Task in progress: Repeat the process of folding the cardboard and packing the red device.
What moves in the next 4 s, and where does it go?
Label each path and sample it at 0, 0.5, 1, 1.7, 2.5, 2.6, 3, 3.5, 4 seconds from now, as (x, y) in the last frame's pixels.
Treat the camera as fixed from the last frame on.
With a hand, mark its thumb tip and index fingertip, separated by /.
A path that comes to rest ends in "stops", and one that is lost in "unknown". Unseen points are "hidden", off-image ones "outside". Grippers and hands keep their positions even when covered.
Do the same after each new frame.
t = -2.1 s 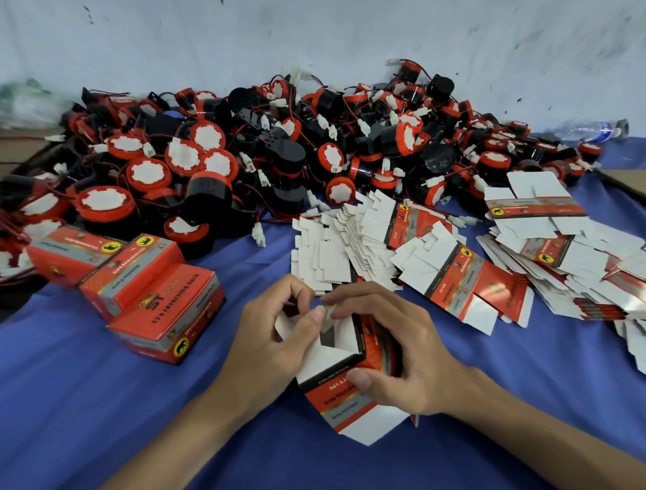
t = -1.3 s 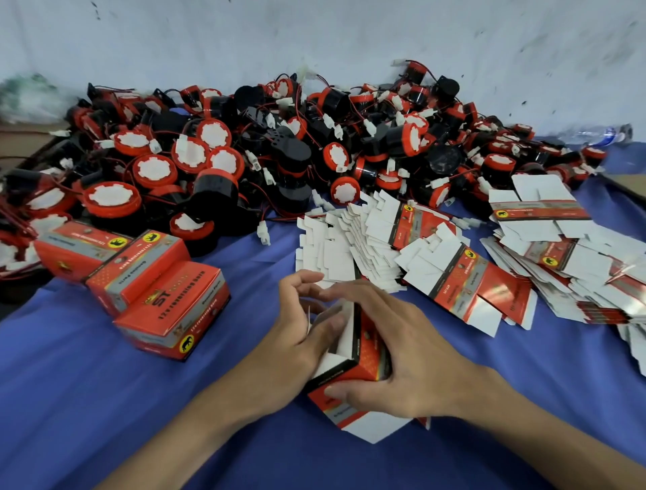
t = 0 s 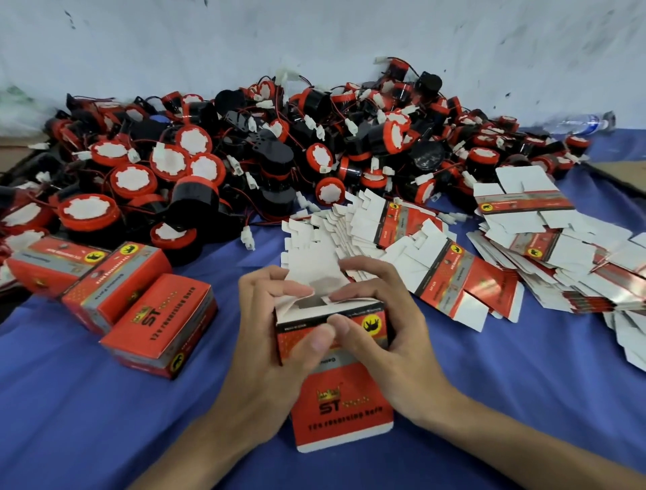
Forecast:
red cardboard horn box: (333, 359) (335, 370) (334, 377) (338, 261) (299, 287) (298, 289) (299, 294) stops
left hand: (328, 320)/(314, 292) (325, 304)/(323, 305) (327, 312)/(319, 348) (319, 289)/(352, 298) (264, 258)/(322, 254) (256, 255)/(322, 256) (287, 291)/(328, 284) (274, 288)/(325, 278) (277, 287)/(317, 276)
right hand: (331, 312)/(330, 298) (336, 308)/(331, 307) (338, 310)/(339, 333) (338, 301)/(339, 245) (309, 338)/(309, 288) (310, 340)/(306, 294) (332, 322)/(316, 301) (339, 329)/(318, 303) (334, 332)/(306, 302)

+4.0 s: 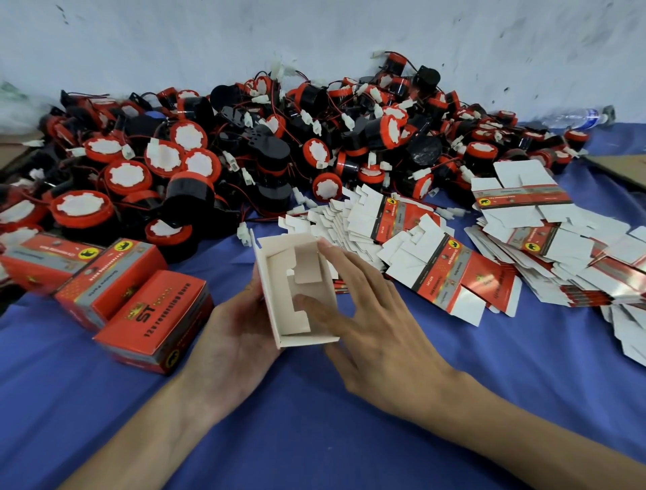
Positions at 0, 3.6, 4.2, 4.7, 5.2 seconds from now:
red cardboard horn box: (295, 290) (298, 307) (315, 275) (310, 301) (309, 305)
right hand: (330, 327)/(302, 297) (298, 341)/(301, 334) (312, 318)/(313, 292) (321, 316)/(345, 228) (328, 322)/(333, 246)

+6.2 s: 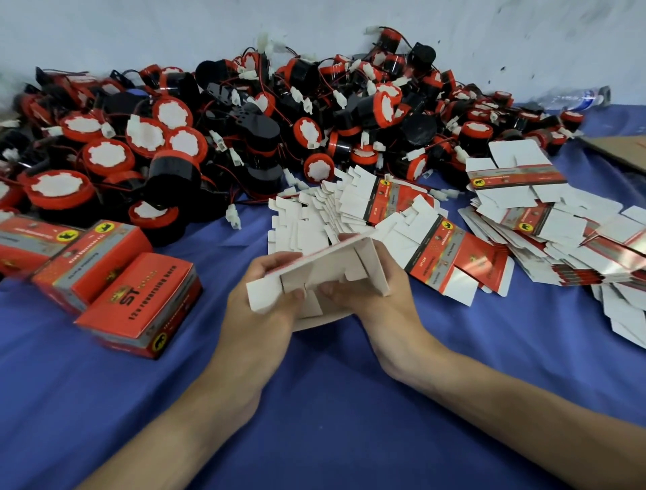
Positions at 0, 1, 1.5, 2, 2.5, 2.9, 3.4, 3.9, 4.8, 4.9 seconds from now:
red cardboard horn box: (319, 285) (260, 242) (260, 242) (265, 245) (266, 255) (264, 256) (270, 264) (272, 259) (268, 249) (268, 249)
red and black round horn: (258, 133) (258, 133) (307, 141) (354, 112) (280, 222) (246, 252) (257, 268) (257, 269) stops
left hand: (299, 289)/(306, 255) (285, 283)/(245, 236) (282, 286)/(247, 233) (288, 290)/(255, 234) (292, 300)/(267, 233) (280, 299)/(263, 227) (270, 258)/(266, 245) (283, 270)/(266, 237) (287, 295)/(268, 260) (291, 305)/(275, 255)
right hand: (321, 296)/(331, 247) (271, 167)/(285, 156) (286, 158)/(311, 124) (324, 155)/(344, 92) (257, 266)/(254, 169) (261, 256)/(244, 216) (293, 269)/(282, 250) (316, 216)/(312, 214) (237, 284)/(239, 262) (238, 287)/(248, 274)

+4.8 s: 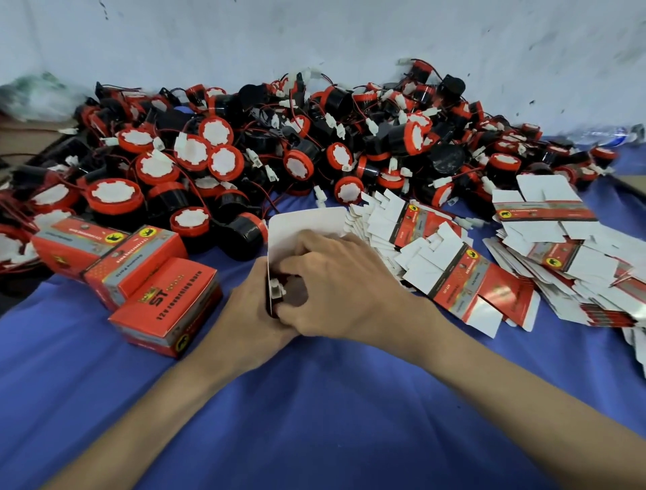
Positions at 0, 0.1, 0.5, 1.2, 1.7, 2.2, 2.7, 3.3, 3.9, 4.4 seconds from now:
red cardboard horn box: (298, 265) (297, 265) (295, 268) (292, 264) (305, 279) (314, 291) (310, 295) (323, 299) (304, 281) (232, 263)
red and black round horn: (288, 288) (287, 288) (287, 281) (290, 285) (309, 285) hidden hidden hidden hidden hidden
flat red and white carton: (469, 284) (469, 284) (469, 284) (469, 284) (469, 284) (469, 284) (469, 284) (469, 284) (469, 284) (438, 240)
closed red horn box: (167, 305) (167, 305) (167, 305) (167, 305) (167, 305) (167, 305) (167, 305) (167, 305) (167, 305) (141, 322)
left hand: (314, 311)/(295, 275) (316, 321)/(303, 270) (321, 319)/(304, 253) (328, 325)/(306, 251) (299, 271)/(303, 252) (297, 301)/(313, 269) (306, 289)/(313, 256) (313, 305)/(324, 270) (308, 300)/(308, 260) (281, 279)/(290, 257)
right hand: (267, 296)/(269, 275) (269, 299)/(277, 287) (288, 303)/(282, 305) (279, 298)/(285, 305) (328, 235)/(321, 243) (348, 268)/(348, 228) (330, 289)/(328, 257) (329, 294)/(329, 268) (364, 293)/(372, 230) (463, 201)/(445, 210)

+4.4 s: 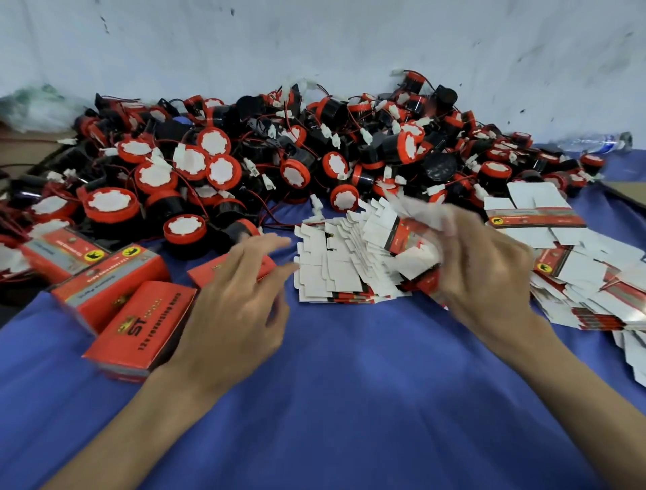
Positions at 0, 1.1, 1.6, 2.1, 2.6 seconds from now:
flat red and white carton: (429, 248) (331, 390) (344, 411) (337, 435) (327, 344)
left hand: (279, 286)/(287, 265) (349, 356)/(331, 282) (367, 370)/(343, 356) (370, 372)/(329, 366) (363, 369)/(336, 313)
right hand: (454, 209)/(436, 218) (367, 327)/(328, 320) (353, 342)/(322, 343) (336, 363)/(305, 344) (332, 334)/(326, 313)

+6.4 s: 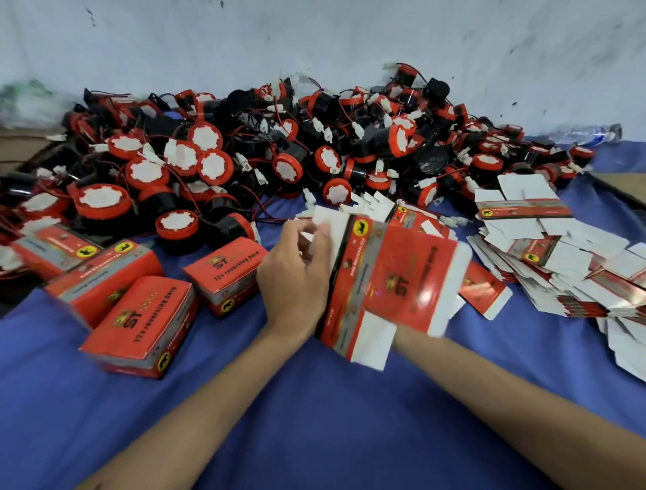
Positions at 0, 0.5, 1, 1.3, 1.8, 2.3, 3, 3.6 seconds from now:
flat red and white carton: (378, 283) (360, 318) (367, 342) (360, 378) (346, 379) (318, 371) (290, 375) (351, 325)
left hand: (321, 223)/(318, 231) (339, 227)/(328, 249) (329, 211)/(340, 246) (345, 220)/(347, 257) (360, 219)/(358, 256) (348, 220)/(349, 254) (330, 198)/(312, 233) (366, 301)/(357, 258)

